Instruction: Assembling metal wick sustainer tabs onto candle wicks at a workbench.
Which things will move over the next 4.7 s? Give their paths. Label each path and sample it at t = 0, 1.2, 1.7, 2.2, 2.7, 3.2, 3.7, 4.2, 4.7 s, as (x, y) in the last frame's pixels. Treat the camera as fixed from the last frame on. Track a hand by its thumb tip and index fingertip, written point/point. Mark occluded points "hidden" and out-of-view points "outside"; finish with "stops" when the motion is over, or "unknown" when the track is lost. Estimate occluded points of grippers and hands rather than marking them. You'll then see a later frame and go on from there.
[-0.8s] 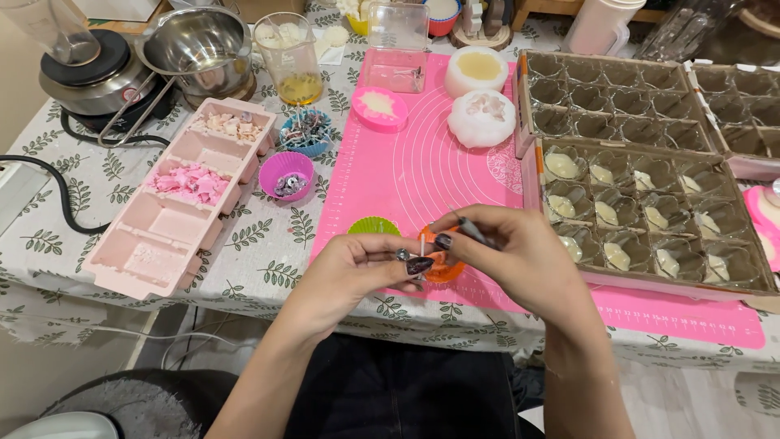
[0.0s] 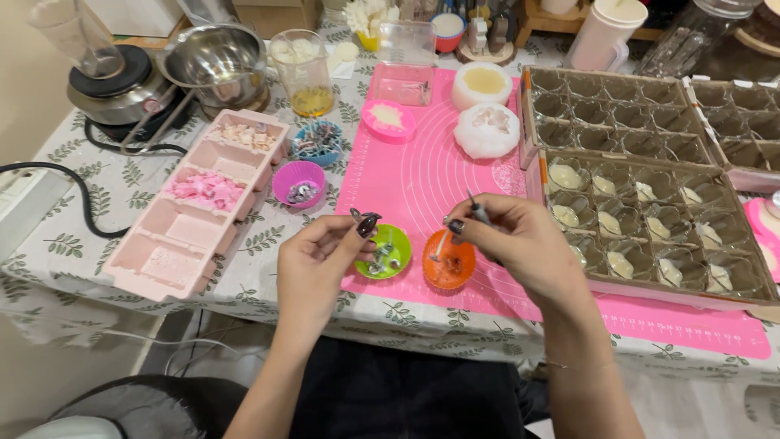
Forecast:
grey pointed craft tool: (480, 213) hidden (423, 174) (472, 226) (473, 232) (477, 227) (475, 226) (484, 221) (522, 212)
short white wick with metal tab: (440, 245) hidden hidden (427, 225) (431, 226) (432, 224) (431, 230) hidden hidden
left hand: (359, 231)/(363, 223) (345, 211)/(350, 204) (370, 216)/(371, 201) (415, 232)/(411, 216) (416, 241)/(412, 227) (406, 241)/(410, 219) (400, 229)/(401, 219) (374, 195)/(376, 184) (314, 106)/(310, 110)
right hand: (459, 229)/(452, 227) (357, 113)/(361, 110) (403, 192)/(397, 182) (438, 240)/(433, 223) (443, 243)/(440, 224) (449, 239)/(448, 215) (453, 243)/(454, 224) (460, 233)/(463, 204) (503, 225)/(505, 202)

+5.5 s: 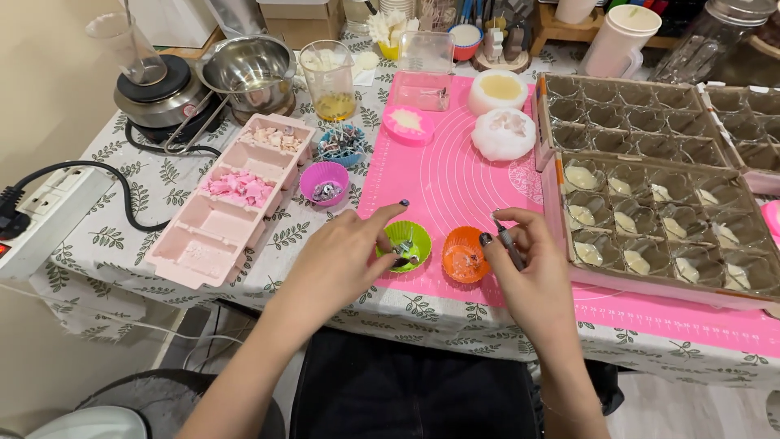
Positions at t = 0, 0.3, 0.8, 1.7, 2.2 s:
grey pointed craft tool: (508, 243) (503, 246) (477, 249) (452, 231) (423, 223)
short wick with metal sustainer tab: hidden hidden hidden (410, 236) (382, 226)
left hand: (394, 261)/(401, 208) (390, 252)/(399, 207) (381, 237)/(385, 195) (396, 242)/(382, 213) (365, 238)/(333, 216)
right hand: (490, 245)/(497, 218) (485, 248)/(491, 221) (461, 251)/(466, 232) (430, 237)/(421, 232) (401, 230)/(393, 229)

